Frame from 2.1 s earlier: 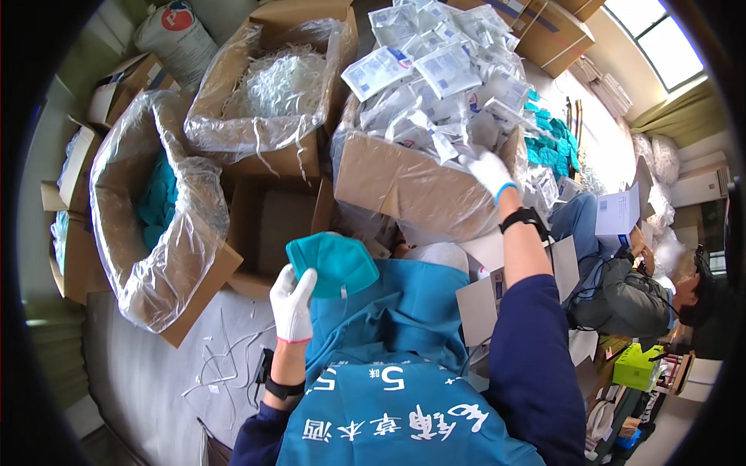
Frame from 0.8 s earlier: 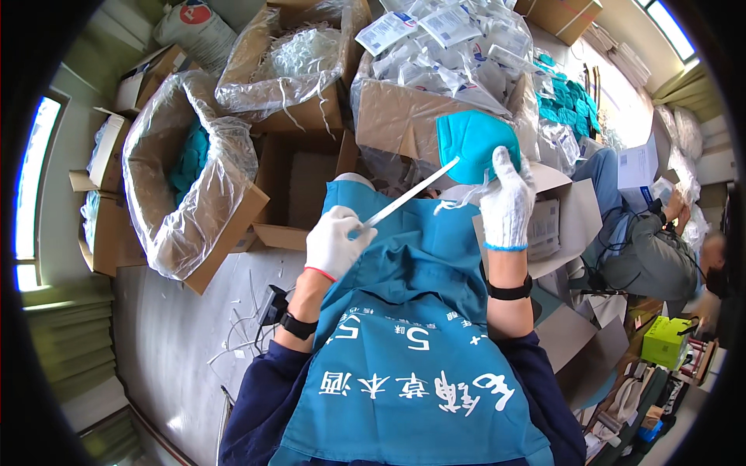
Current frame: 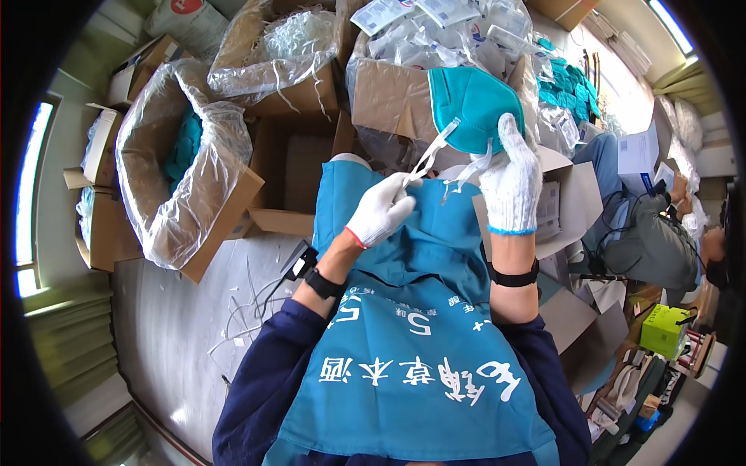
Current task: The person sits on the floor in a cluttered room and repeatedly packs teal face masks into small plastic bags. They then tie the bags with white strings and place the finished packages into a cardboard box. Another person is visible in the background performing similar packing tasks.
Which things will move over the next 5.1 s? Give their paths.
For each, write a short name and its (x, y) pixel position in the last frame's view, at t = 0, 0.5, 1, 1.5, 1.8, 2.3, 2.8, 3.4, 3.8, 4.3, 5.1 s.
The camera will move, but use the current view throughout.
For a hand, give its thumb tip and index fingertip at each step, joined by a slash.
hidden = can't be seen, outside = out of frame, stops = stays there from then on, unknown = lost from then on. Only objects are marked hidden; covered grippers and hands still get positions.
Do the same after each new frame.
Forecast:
teal face mask: (474, 108) (515, 116) (400, 204) (419, 275) (414, 274) (416, 273) (407, 270) (423, 238) (431, 253) (416, 241) (315, 166)
white elastic mask straps: (436, 157) (454, 180) (383, 212) (400, 293) (387, 314) (411, 302) (413, 290) (435, 231) (451, 214) (425, 196) (478, 229)
left hand: (410, 202)/(419, 186) (412, 217)/(412, 232) (374, 261)/(384, 256) (388, 317)/(379, 320) (361, 314)/(346, 320) (303, 293)/(287, 290) (269, 170)/(282, 180) (418, 250)/(428, 213) (429, 208)/(428, 215) (407, 186)/(403, 197) (301, 121)/(314, 142)
right hand: (506, 118)/(500, 109) (542, 119)/(541, 110) (352, 247)/(346, 234) (393, 316)/(413, 336) (399, 321)/(420, 338) (427, 317)/(430, 320) (450, 265)/(437, 260) (497, 195)/(496, 229) (514, 180)/(484, 185) (449, 198)/(434, 196) (477, 254)/(468, 258)

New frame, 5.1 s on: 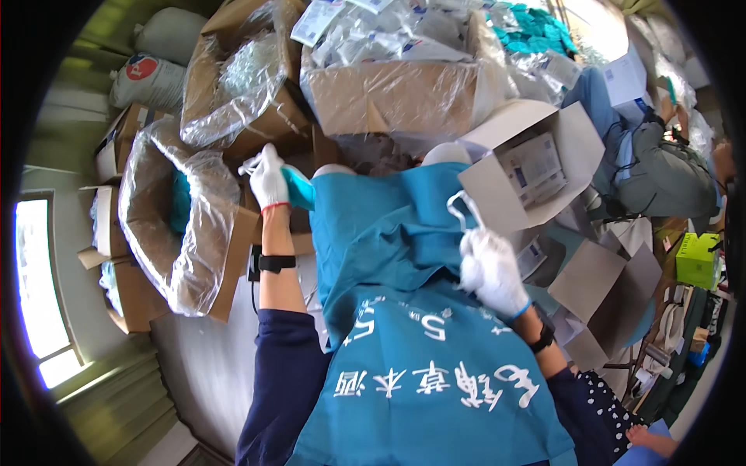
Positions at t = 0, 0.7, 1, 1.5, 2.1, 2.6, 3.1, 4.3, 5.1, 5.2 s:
teal face mask: (297, 189) (403, 236) (419, 195) (400, 240) (280, 226) (163, 201) hidden hidden hidden hidden
printed plastic mask packet: (533, 167) (533, 167) (533, 167) (533, 167) (533, 167) (533, 167) (533, 167) (533, 167) (557, 158) (567, 172)
white elastic mask straps: (464, 210) (408, 225) (412, 202) (404, 211) (452, 244) (422, 224) (407, 207) hidden hidden hidden
left hand: (270, 151)/(289, 166) (397, 237)/(407, 224) (377, 203)/(391, 193) (387, 192)/(387, 202) (260, 217)/(269, 222) (176, 217)/(162, 230) (410, 217)/(407, 201) (333, 181)/(327, 193) (337, 178)/(333, 190) (339, 177)/(334, 188)
right hand: (469, 236)/(461, 242) (424, 236)/(426, 230) (422, 224)/(416, 227) (430, 181)/(425, 194) (462, 230)/(461, 242) (435, 202)/(421, 219) (434, 186)/(395, 203) (507, 187)/(499, 191) (577, 156)/(577, 148) (592, 162)/(586, 155)

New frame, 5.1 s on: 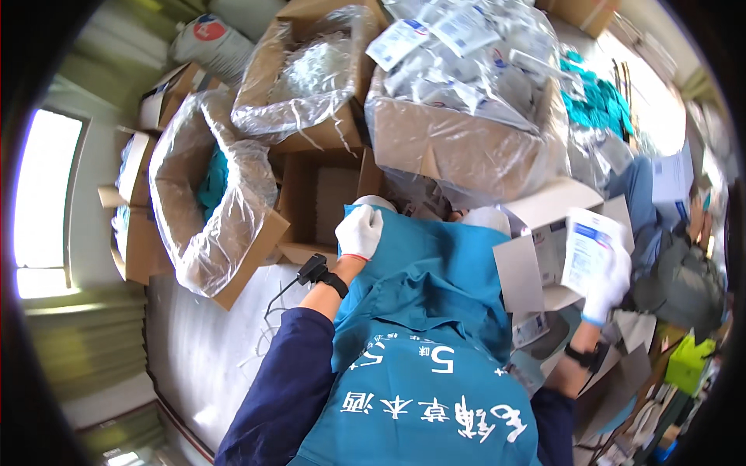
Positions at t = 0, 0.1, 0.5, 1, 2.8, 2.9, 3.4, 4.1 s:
printed plastic mask packet: (590, 249) (594, 266) (447, 304) (477, 297) (463, 286) (465, 289) stops
white elastic mask straps: hidden hidden hidden hidden (330, 129) (322, 123) (281, 61) hidden
loose white elastic strip: (343, 135) (343, 135) (343, 135) (343, 135) (330, 116) (322, 116) hidden hidden
left hand: (378, 211)/(371, 221) (380, 211)/(373, 220) (384, 213)/(377, 220) (352, 207)/(351, 208) (327, 126)/(331, 123) (312, 118)/(317, 114) (275, 64)/(273, 63) (286, 51)/(284, 54)
right hand: (609, 253)/(610, 245) (620, 264)/(617, 255) (463, 274)/(468, 282) (486, 278)/(482, 295) (468, 262)/(462, 280) (469, 263)/(464, 283) (471, 263)/(464, 283) (473, 268)/(466, 281)

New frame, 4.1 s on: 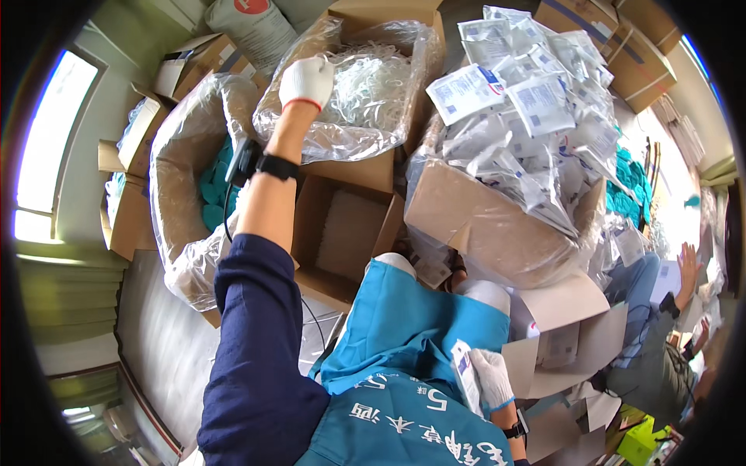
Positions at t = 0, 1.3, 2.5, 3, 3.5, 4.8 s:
teal face mask: hidden hidden (436, 351) (362, 321) (347, 304) (366, 291)
printed plastic mask packet: (465, 374) (412, 385) (430, 362) (529, 276) (553, 173) hidden
left hand: (331, 67)/(327, 68) (437, 351)/(439, 348) (426, 344)/(418, 317) (353, 328)/(349, 313) (341, 310)/(333, 297) (321, 274)/(337, 274)
right hand: (474, 351)/(465, 361) (455, 352)/(464, 357) (446, 367)/(448, 353) (544, 295)/(550, 287) (530, 184)/(536, 191) (406, 374)/(402, 380)

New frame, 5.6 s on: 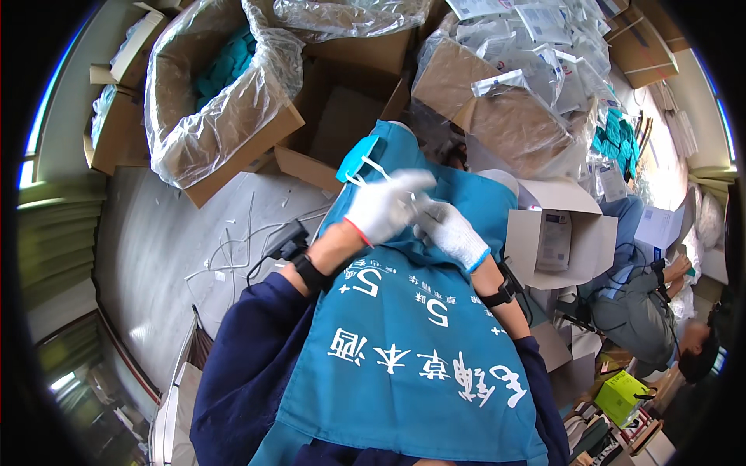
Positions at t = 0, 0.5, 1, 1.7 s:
teal face mask: (360, 158) (350, 170) (340, 177) (344, 169)
left hand: (422, 202)/(427, 182) (392, 158)/(388, 164) (376, 143)/(377, 149) (415, 215)/(402, 221)
right hand: (416, 215)/(413, 226) (398, 176)/(392, 192) (442, 227)/(435, 226) (384, 166)/(394, 163)

